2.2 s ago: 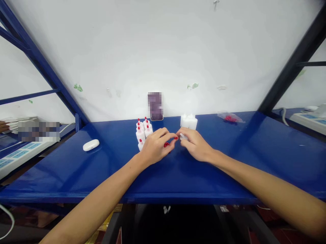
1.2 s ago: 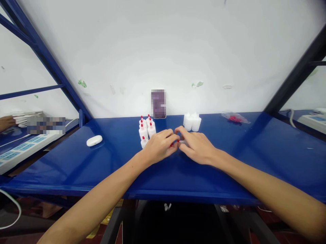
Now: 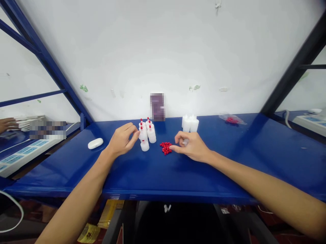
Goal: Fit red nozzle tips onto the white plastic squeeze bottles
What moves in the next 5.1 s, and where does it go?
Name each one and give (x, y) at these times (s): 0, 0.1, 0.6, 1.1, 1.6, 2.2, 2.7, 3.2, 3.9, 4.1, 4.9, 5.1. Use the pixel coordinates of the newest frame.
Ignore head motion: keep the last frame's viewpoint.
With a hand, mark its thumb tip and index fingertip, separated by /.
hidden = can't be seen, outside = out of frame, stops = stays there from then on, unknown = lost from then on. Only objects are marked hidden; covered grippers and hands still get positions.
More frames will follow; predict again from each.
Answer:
white squeeze bottle: (185, 142) (189, 141) (181, 144) (184, 144) (189, 143) (160, 138) (138, 135) (142, 139) stops
red nozzle tip: hidden hidden hidden hidden (183, 137) (157, 133) (138, 130) (139, 133) stops
left hand: (138, 132)/(137, 137) (140, 133)/(137, 138) (144, 136)/(139, 141) (144, 131)/(151, 128) (188, 138)/(185, 137) (189, 144)/(187, 145) (137, 130)/(136, 130) (142, 136)/(141, 131) (173, 142)/(175, 144) (166, 140)/(168, 141) (171, 142)/(172, 144) (171, 144)/(172, 146)
right hand: (171, 146)/(177, 145) (176, 143)/(182, 144) (180, 146)/(176, 147) (181, 147)/(180, 149) (184, 132)/(183, 144) (181, 141)/(181, 145) (182, 143)/(177, 140) (179, 138)/(175, 142) (202, 111)/(201, 108) (196, 114)/(196, 110) (190, 116)/(191, 112) (192, 114)/(191, 112)

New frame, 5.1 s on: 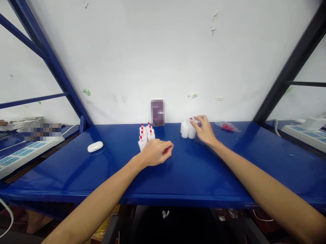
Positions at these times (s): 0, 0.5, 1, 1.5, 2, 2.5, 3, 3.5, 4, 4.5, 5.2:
white squeeze bottle: (192, 131) (193, 131) (189, 140) (186, 143) (184, 149) (183, 150) (181, 150) (182, 149) (183, 148) (181, 149) (179, 148)
left hand: (171, 148)/(171, 151) (170, 149)/(172, 151) (170, 156)/(171, 156) (169, 157)/(169, 158) (173, 137)/(176, 134) (177, 143)/(178, 142) (174, 143)/(174, 144) (151, 152)/(153, 147) (152, 159)/(153, 150) (153, 159)/(151, 151) (162, 159)/(162, 158)
right hand: (191, 121)/(189, 118) (192, 122)/(191, 121) (188, 132)/(189, 133) (181, 140)/(180, 143) (176, 144)/(177, 148) (174, 140)/(177, 152) (174, 142)/(174, 151) (172, 143)/(173, 152) (176, 138)/(175, 148) (174, 142)/(175, 153) (171, 144)/(170, 151)

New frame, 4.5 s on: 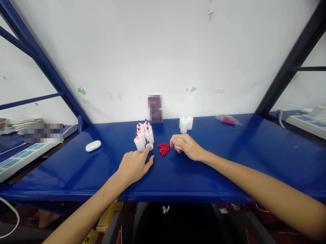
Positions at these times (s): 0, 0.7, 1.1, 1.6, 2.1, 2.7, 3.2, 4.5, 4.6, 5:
white squeeze bottle: (179, 146) (177, 144) (177, 151) (178, 155) hidden hidden hidden hidden hidden hidden
left hand: (152, 157)/(150, 148) (161, 156)/(161, 155) (168, 150)/(169, 150) (172, 160)/(174, 160) (147, 140)/(146, 138) (145, 141)/(144, 139) (149, 149)/(149, 142) (153, 148)/(155, 143) (154, 152)/(155, 142) (151, 153)/(153, 141)
right hand: (172, 139)/(174, 149) (169, 141)/(168, 147) (170, 145)/(179, 156) (167, 158)/(174, 163) (166, 147)/(170, 154) (167, 146)/(173, 154) (166, 148)/(170, 155) (166, 150)/(171, 156) (166, 150)/(171, 156) (167, 147)/(172, 154)

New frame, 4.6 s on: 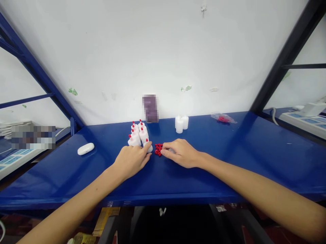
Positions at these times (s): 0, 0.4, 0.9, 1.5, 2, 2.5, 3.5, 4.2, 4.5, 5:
white squeeze bottle: hidden hidden hidden (177, 149) (177, 142) (176, 143) (177, 145) (177, 149) (180, 155) (181, 150)
red nozzle tip: hidden hidden (164, 157) (164, 157) (164, 157) hidden hidden (166, 140) hidden hidden
left hand: (149, 153)/(150, 143) (146, 154)/(148, 141) (155, 156)/(155, 155) (165, 136)/(167, 142) (159, 159)/(161, 161) (162, 174)/(154, 178) (161, 140)/(158, 153) (182, 141)/(170, 138) (185, 153)/(171, 147) (178, 144)/(175, 146)
right hand: (161, 151)/(166, 157) (162, 148)/(167, 155) (163, 140)/(172, 153) (170, 138)/(171, 152) (173, 132)/(174, 145) (171, 134)/(174, 146) (171, 137)/(173, 150) (170, 138)/(170, 152) (167, 144)/(173, 161) (173, 144)/(179, 154)

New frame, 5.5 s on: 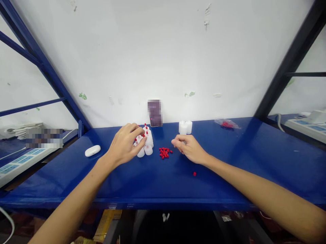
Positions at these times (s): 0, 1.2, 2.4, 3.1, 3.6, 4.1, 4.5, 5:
left hand: (146, 139)/(145, 138) (196, 180)/(195, 173) (178, 148)/(181, 148) (147, 138)/(148, 136) (146, 138)/(148, 136) (174, 152)/(169, 149) (175, 152)/(171, 150) (176, 153)/(174, 153)
right hand: (171, 142)/(177, 149) (177, 139)/(175, 148) (175, 147)/(179, 154) (170, 144)/(181, 150) (177, 140)/(180, 148) (178, 140)/(176, 146) stops

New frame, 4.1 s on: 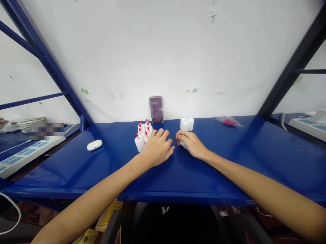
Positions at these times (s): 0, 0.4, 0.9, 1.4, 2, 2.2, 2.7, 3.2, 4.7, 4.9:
white nozzle lid with red tip: hidden hidden hidden hidden (170, 151) (141, 159) (139, 158) stops
white squeeze bottle: (184, 125) (184, 125) (184, 125) (184, 125) (184, 125) (184, 125) (184, 125) (183, 125) (189, 146) (189, 144)
left hand: (174, 148)/(170, 144) (176, 148)/(172, 146) (176, 149)/(175, 148) (176, 149)/(178, 149) (166, 155)/(165, 154) (141, 158)/(140, 159) (138, 158)/(140, 158) (154, 174)/(160, 174) (173, 158)/(174, 156) (177, 158)/(177, 154)
right hand: (179, 136)/(177, 141) (182, 135)/(180, 142) (180, 134)/(180, 146) (175, 146)/(178, 149) (172, 149)/(172, 149) (177, 138)/(175, 143) (191, 113)/(191, 106) (186, 118)/(184, 113) (185, 134)/(183, 144) (182, 132)/(182, 143)

